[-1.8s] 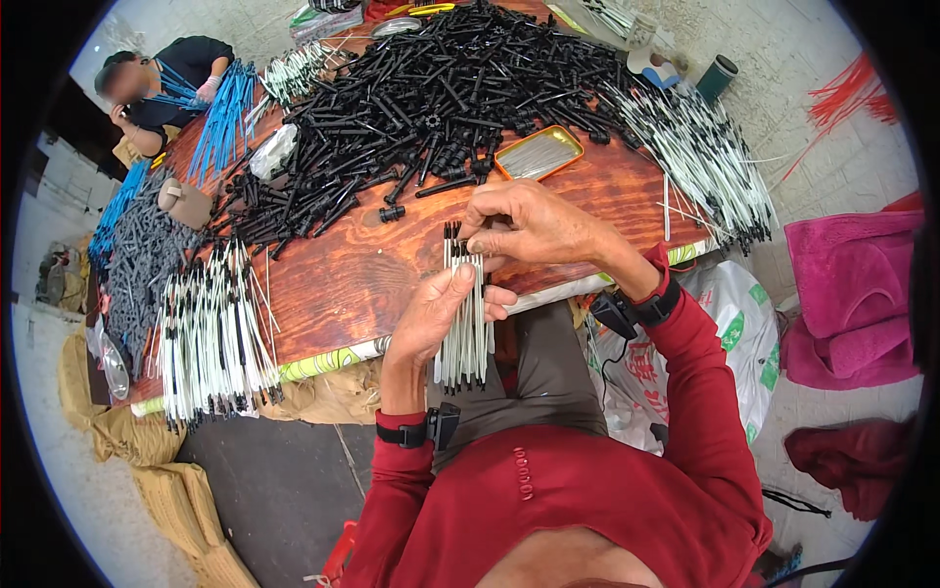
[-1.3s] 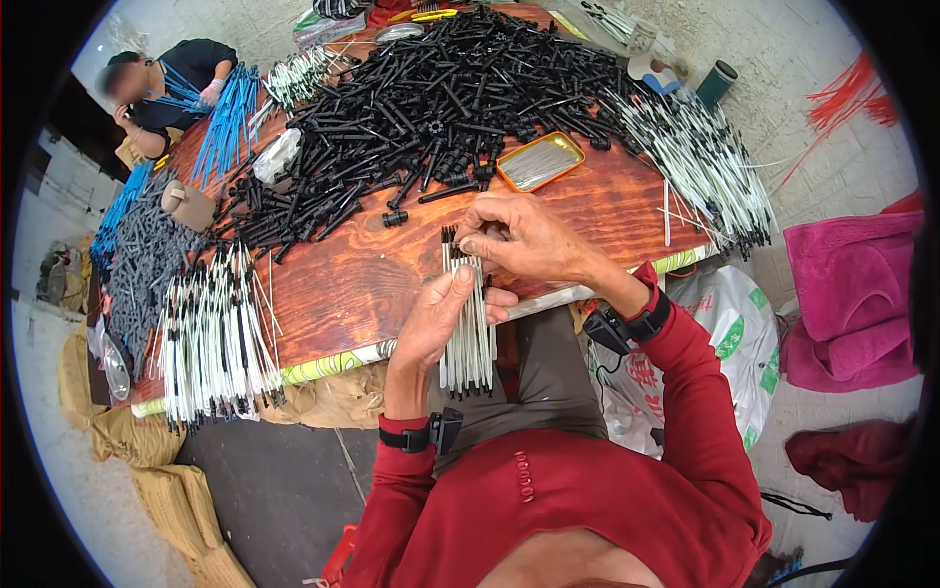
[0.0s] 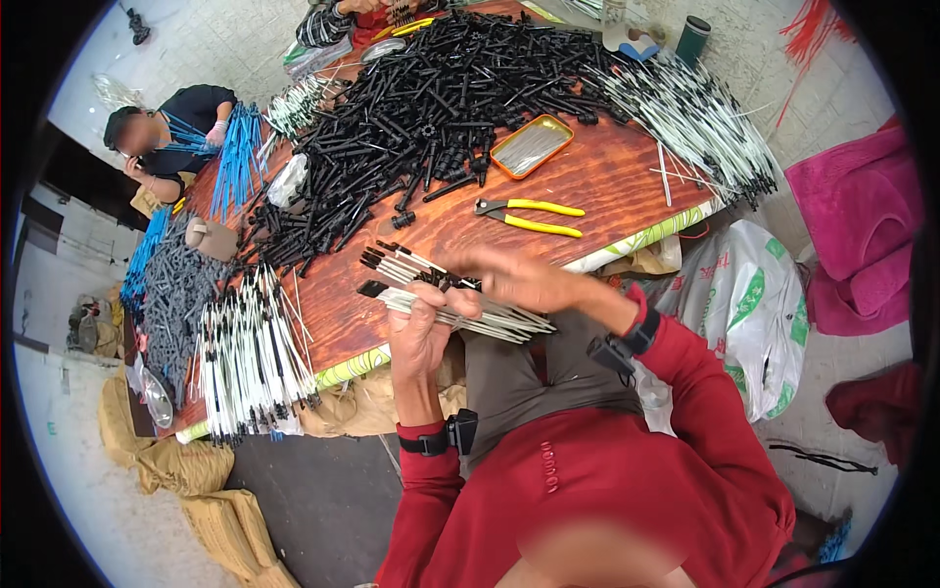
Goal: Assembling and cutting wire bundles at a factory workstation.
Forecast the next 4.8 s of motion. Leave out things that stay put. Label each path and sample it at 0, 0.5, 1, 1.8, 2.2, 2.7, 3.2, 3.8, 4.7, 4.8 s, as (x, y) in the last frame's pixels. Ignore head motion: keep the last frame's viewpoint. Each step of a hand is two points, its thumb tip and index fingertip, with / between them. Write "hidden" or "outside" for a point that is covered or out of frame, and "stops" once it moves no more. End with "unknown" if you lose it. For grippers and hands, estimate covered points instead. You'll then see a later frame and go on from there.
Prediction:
bundle of white rods with black tips: (452, 298) (462, 320) (462, 330) (467, 345) (470, 348) (473, 352) (471, 348) (462, 348) (466, 351) (466, 356)
left hand: (423, 301)/(448, 297) (445, 311)/(461, 319) (464, 331)/(471, 340) (463, 341)/(474, 345) (470, 346)/(481, 353) (472, 347)/(482, 357) (467, 348)/(476, 356) (458, 343)/(469, 349) (456, 330)/(471, 343) (456, 331)/(471, 344)
right hand: (479, 287)/(450, 265) (490, 315)/(476, 327) (479, 332)/(470, 333) (495, 319)/(490, 307) (460, 319)/(443, 296) (456, 320)/(446, 310) (466, 321)/(458, 305) (470, 316)/(459, 303) (467, 315)/(444, 298) (468, 318)/(448, 300)

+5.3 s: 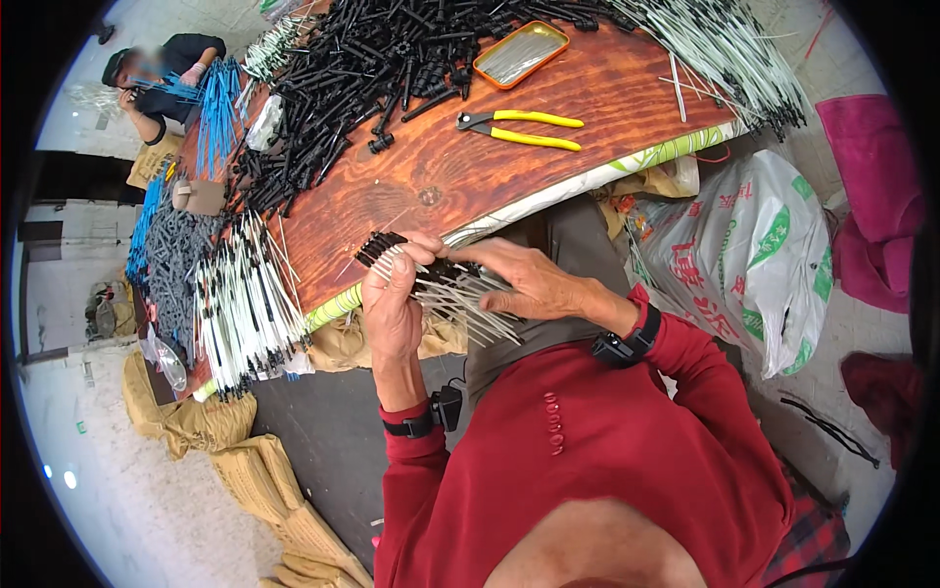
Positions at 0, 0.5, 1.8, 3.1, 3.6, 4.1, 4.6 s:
bundle of white rods with black tips: (438, 285) (451, 293) (470, 311) (452, 296) stops
left hand: (404, 259)/(430, 260) (455, 287)/(471, 287) (488, 307)/(501, 292) (454, 287)/(472, 274) (451, 286)/(468, 271) (472, 291)/(488, 273) (473, 293)/(485, 274)
right hand: (479, 307)/(458, 254) (490, 303)/(462, 290) (503, 275)/(453, 277) (526, 58)/(525, 56) (517, 53)/(519, 47) (492, 225)/(479, 221) (496, 263)/(468, 260)

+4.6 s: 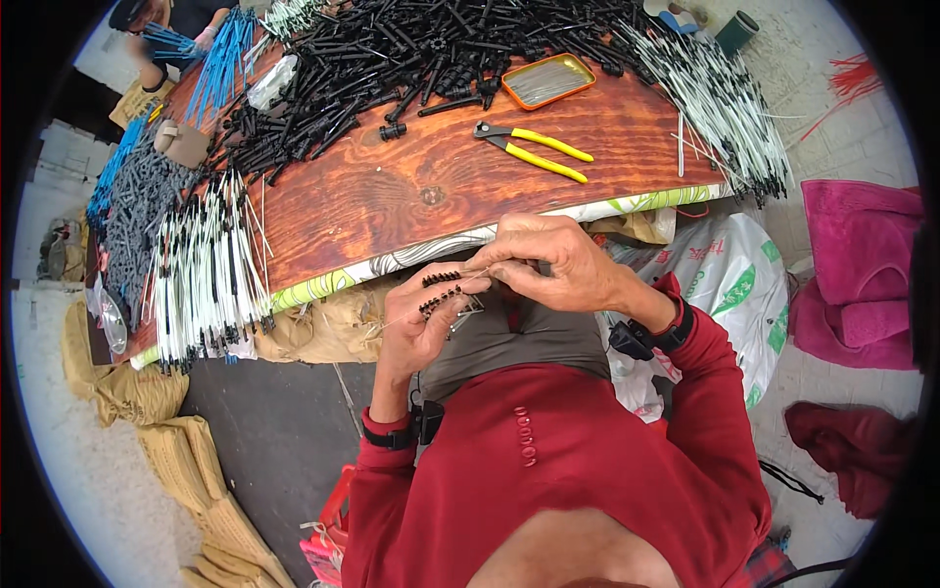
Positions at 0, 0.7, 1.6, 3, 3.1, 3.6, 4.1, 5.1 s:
bundle of white rods with black tips: (448, 297) (455, 299) (458, 294) (465, 298) stops
thin metal wire: (473, 273) (483, 284) (478, 283) (476, 289) (477, 289) hidden hidden (487, 295)
left hand: (467, 298)/(483, 281) (472, 301)/(487, 284) (476, 298)/(484, 277) (480, 303)/(483, 292) (480, 303)/(486, 292) (481, 308)/(495, 298) stops

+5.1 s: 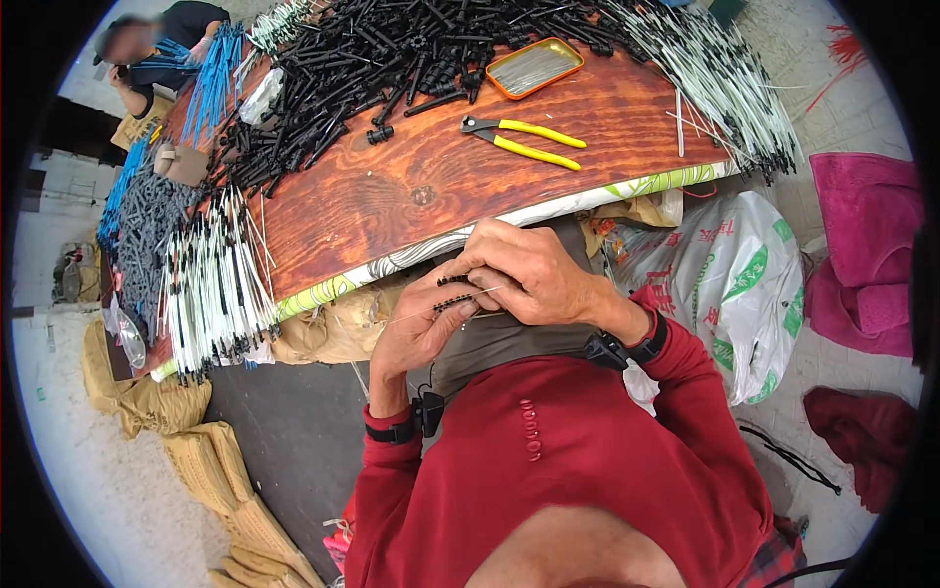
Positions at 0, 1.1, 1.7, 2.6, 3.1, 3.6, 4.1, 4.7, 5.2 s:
bundle of white rods with black tips: (460, 300) (462, 306) (458, 291) (457, 299) (451, 288) (455, 286) (454, 285) (445, 283) (451, 289)
thin metal wire: (479, 294) (430, 316) (446, 292) (369, 226) (361, 218) (382, 209) (379, 212) (359, 214) (390, 235)
left hand: (476, 309)/(485, 299) (480, 317)/(491, 308) (472, 301)/(484, 301) (405, 236)/(419, 225) (407, 225)/(420, 213) (405, 218)/(424, 207) (410, 223)/(429, 210) (409, 225)/(418, 212) (439, 249)/(452, 241)
right hand: (477, 279)/(459, 265) (480, 293)/(457, 275) (484, 267)/(482, 254) (451, 306)/(439, 293) (442, 293)/(428, 289) (454, 261)/(430, 259) (446, 265)/(433, 248) (438, 272)/(429, 264) (438, 296)/(433, 291)

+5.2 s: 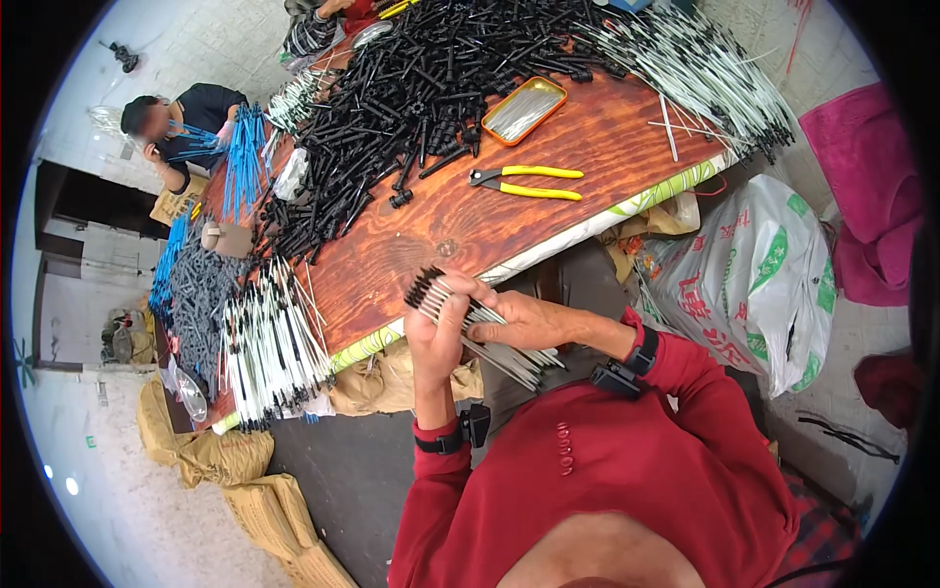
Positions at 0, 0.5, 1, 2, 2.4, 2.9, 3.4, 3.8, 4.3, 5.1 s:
bundle of white rods with black tips: (479, 326) (489, 338) (487, 329) (486, 341) (479, 328) (496, 347) (497, 344) (519, 361) (501, 340) (496, 343)
thin metal wire: (417, 287) (441, 312) (426, 279) hidden hidden hidden hidden hidden hidden hidden
left hand: (460, 293)/(471, 284) (485, 320)/(495, 316) (465, 289)/(476, 286) (463, 309)/(474, 303) (457, 298)/(470, 297) (489, 312)/(504, 307) (507, 324)/(520, 328) (534, 340)/(549, 340) (513, 338)/(530, 338) (487, 340)/(502, 342)
right hand: (469, 335)/(467, 331) (479, 351)/(465, 330) (471, 336)/(474, 332) (463, 351)/(450, 314) (474, 349)/(460, 316) (495, 301)/(479, 282) (504, 290)/(494, 286) (510, 320)/(510, 313) (483, 313)/(496, 300) (466, 321)/(473, 324)

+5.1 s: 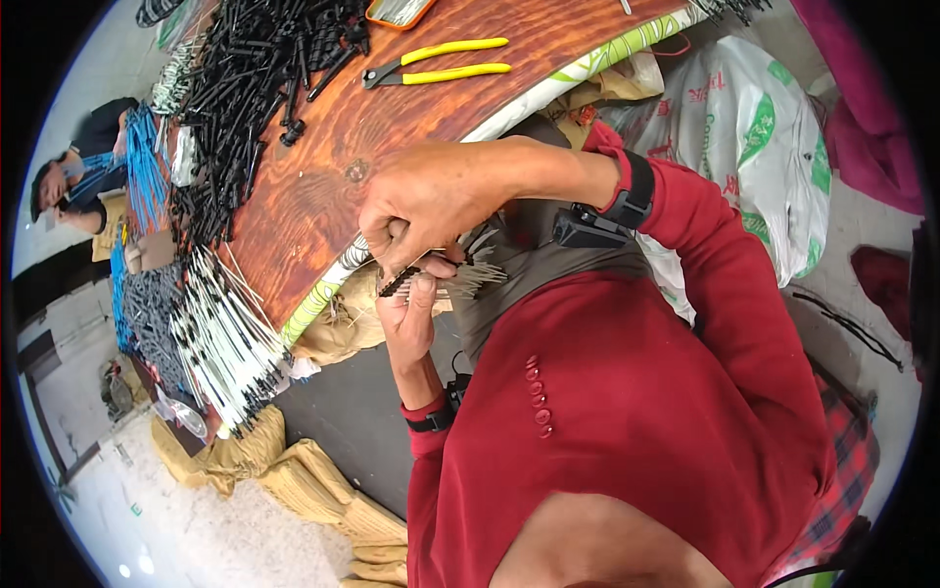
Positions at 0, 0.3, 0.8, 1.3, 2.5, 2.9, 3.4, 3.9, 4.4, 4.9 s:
bundle of white rods with black tips: (441, 275) (446, 269) (441, 270) (439, 271) (427, 271) (432, 272) (433, 270) (433, 262) (433, 259) (431, 255)
left hand: (429, 274)/(450, 269) (429, 264)/(439, 253) (425, 257)/(398, 239) (413, 253)/(370, 225) (410, 264)/(406, 225) (408, 254)/(408, 214) (416, 251)/(423, 218) (421, 241)/(422, 210) (429, 232)/(412, 187) (428, 228)/(405, 189)
right hand: (394, 262)/(406, 261) (395, 247)/(403, 248) (386, 247)/(397, 245) (417, 243)/(405, 242) (414, 228)/(389, 233) (416, 224)/(383, 232) (414, 238)/(393, 225) (410, 230)/(391, 219) (421, 219)/(418, 204) (421, 209)/(431, 194)

